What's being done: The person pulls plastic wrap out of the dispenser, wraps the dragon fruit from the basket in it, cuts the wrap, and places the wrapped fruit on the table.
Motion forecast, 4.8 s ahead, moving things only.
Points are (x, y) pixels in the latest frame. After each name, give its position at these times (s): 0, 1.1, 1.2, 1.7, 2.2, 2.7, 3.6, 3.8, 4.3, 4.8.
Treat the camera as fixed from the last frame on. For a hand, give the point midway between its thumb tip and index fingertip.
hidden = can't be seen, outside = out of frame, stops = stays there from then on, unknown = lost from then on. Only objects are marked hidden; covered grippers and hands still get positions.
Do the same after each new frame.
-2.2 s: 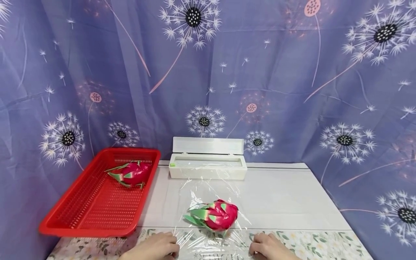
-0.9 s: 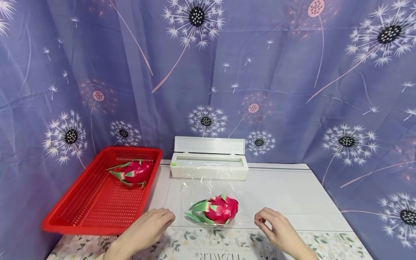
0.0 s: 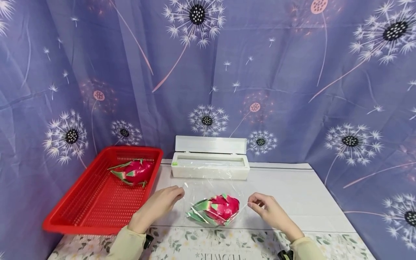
pink dragon fruit: (218, 209) (218, 209) (218, 209) (219, 214) (220, 214) (220, 213) (218, 195) (217, 190) stops
clear plastic wrap sheet: (214, 198) (215, 198) (215, 199) (215, 204) (215, 205) (215, 205) (219, 192) (218, 188) stops
left hand: (183, 198) (199, 192) (201, 193) (195, 197) (211, 221) (208, 227) (207, 190) (206, 185) (207, 177) (192, 178)
right hand: (251, 206) (242, 200) (242, 200) (242, 226) (241, 228) (242, 236) (241, 191) (239, 186) (239, 176) (246, 177)

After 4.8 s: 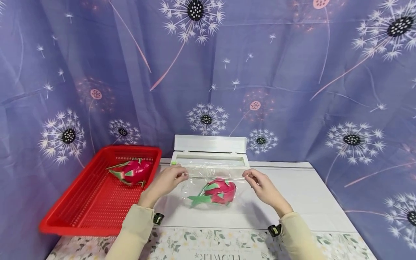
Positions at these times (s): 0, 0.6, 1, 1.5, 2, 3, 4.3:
pink dragon fruit: (217, 192) (217, 192) (217, 192) (217, 192) (216, 193) (212, 188) (213, 184)
left hand: (191, 178) (191, 168) (195, 174) (203, 175) (213, 193) (211, 185) (211, 182)
right hand: (246, 177) (242, 168) (235, 176) (241, 178) (230, 195) (220, 185) (220, 182)

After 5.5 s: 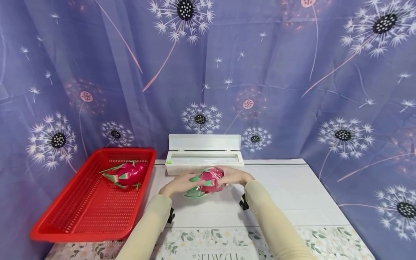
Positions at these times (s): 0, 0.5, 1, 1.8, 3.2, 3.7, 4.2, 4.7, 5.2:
left hand: (204, 177) (201, 176) (197, 178) (215, 179) (218, 180) (218, 180) (219, 178) (222, 171) (182, 172)
right hand: (214, 178) (211, 173) (214, 168) (224, 179) (228, 176) (231, 181) (226, 176) (224, 174) (221, 169)

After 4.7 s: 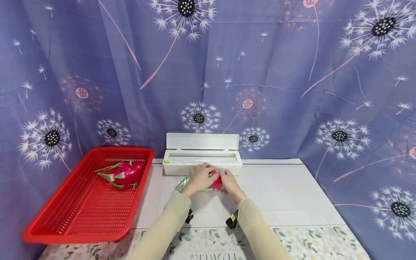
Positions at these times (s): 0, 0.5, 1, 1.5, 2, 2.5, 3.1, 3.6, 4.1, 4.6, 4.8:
pink dragon fruit: (208, 181) (201, 180) (199, 180) (199, 179) (200, 180) (198, 179) (196, 180) (199, 181) stops
clear plastic wrap sheet: (205, 181) (197, 176) (193, 178) (196, 178) (198, 179) (197, 178) (191, 177) (178, 176) stops
left hand: (220, 171) (180, 171) (179, 182) (180, 177) (182, 178) (187, 184) (179, 180) (170, 164) (171, 165) stops
right hand: (222, 173) (220, 169) (205, 179) (205, 178) (205, 177) (203, 177) (200, 173) (181, 164) (171, 160) (168, 162) (169, 162)

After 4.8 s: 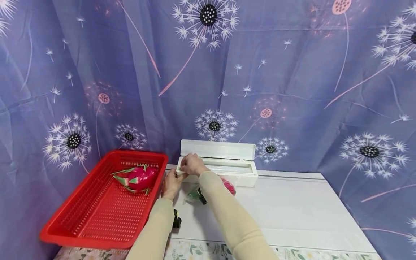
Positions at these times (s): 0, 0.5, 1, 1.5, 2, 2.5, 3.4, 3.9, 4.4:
small green cutter slider: (181, 169) (185, 170) (196, 170) (209, 171) (219, 172) (233, 173) (240, 174) stops
right hand: (183, 169) (189, 171) (198, 171) (211, 172) (220, 173) (234, 174) (240, 175) stops

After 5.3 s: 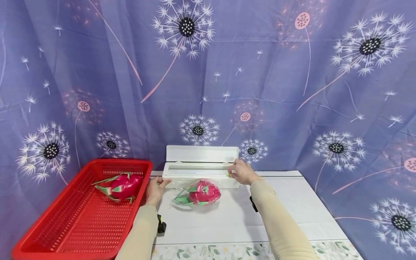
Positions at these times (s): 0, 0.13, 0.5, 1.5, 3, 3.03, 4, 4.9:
pink dragon fruit: (201, 194) (201, 194) (201, 194) (201, 194) (200, 194) (200, 194) (202, 207) (200, 209)
clear plastic wrap sheet: (197, 191) (197, 191) (197, 191) (198, 189) (199, 193) (199, 193) (202, 204) (200, 209)
left hand: (170, 182) (170, 182) (169, 180) (177, 179) (188, 204) (189, 205) (189, 190) (207, 198)

